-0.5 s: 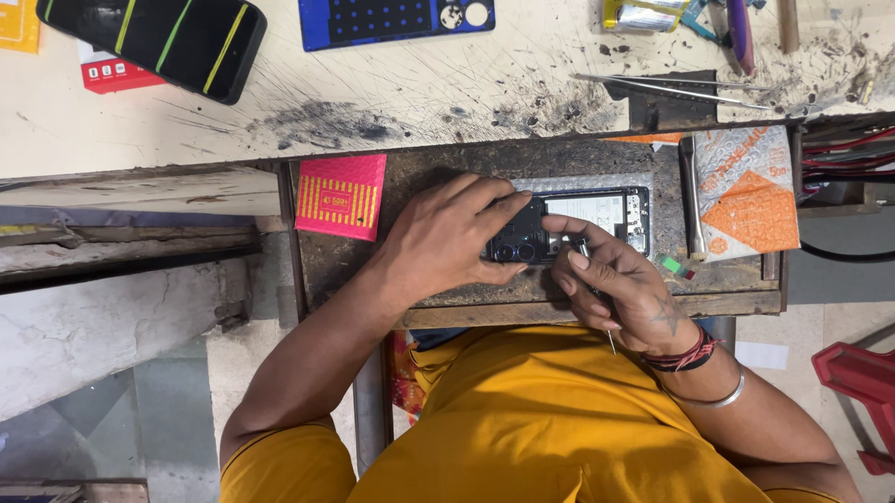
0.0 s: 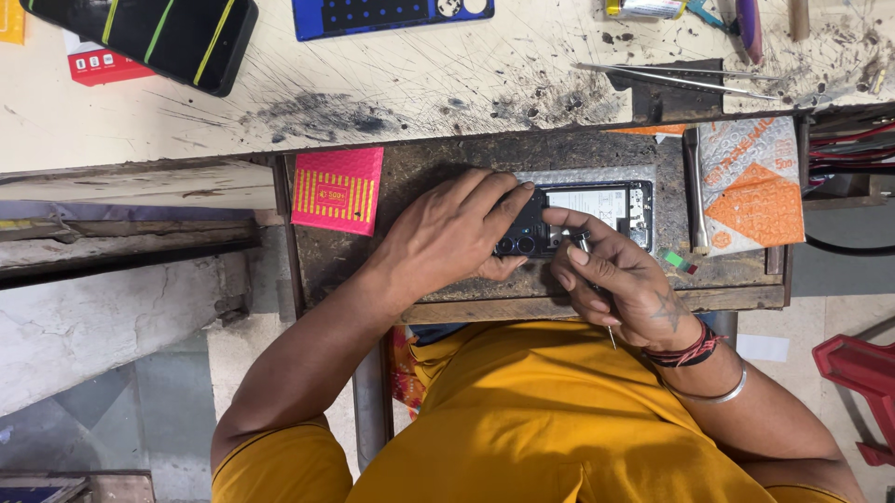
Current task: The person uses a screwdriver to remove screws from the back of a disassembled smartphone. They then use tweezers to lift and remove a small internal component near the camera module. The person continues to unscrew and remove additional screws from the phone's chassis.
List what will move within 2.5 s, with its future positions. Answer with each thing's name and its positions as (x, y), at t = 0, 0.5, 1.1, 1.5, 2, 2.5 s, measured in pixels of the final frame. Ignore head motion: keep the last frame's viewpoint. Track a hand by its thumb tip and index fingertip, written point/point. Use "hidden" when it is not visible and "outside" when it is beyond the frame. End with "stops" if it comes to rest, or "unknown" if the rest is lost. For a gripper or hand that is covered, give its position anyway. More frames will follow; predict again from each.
silver precision screwdriver: (596, 286) (596, 286) (615, 285) (566, 260) (547, 262) (696, 227)
right hand: (577, 249)/(547, 220) (579, 249)/(549, 220) (602, 298)/(591, 257) (591, 269)/(595, 256) (539, 268)/(545, 257) (767, 229)/(758, 215)

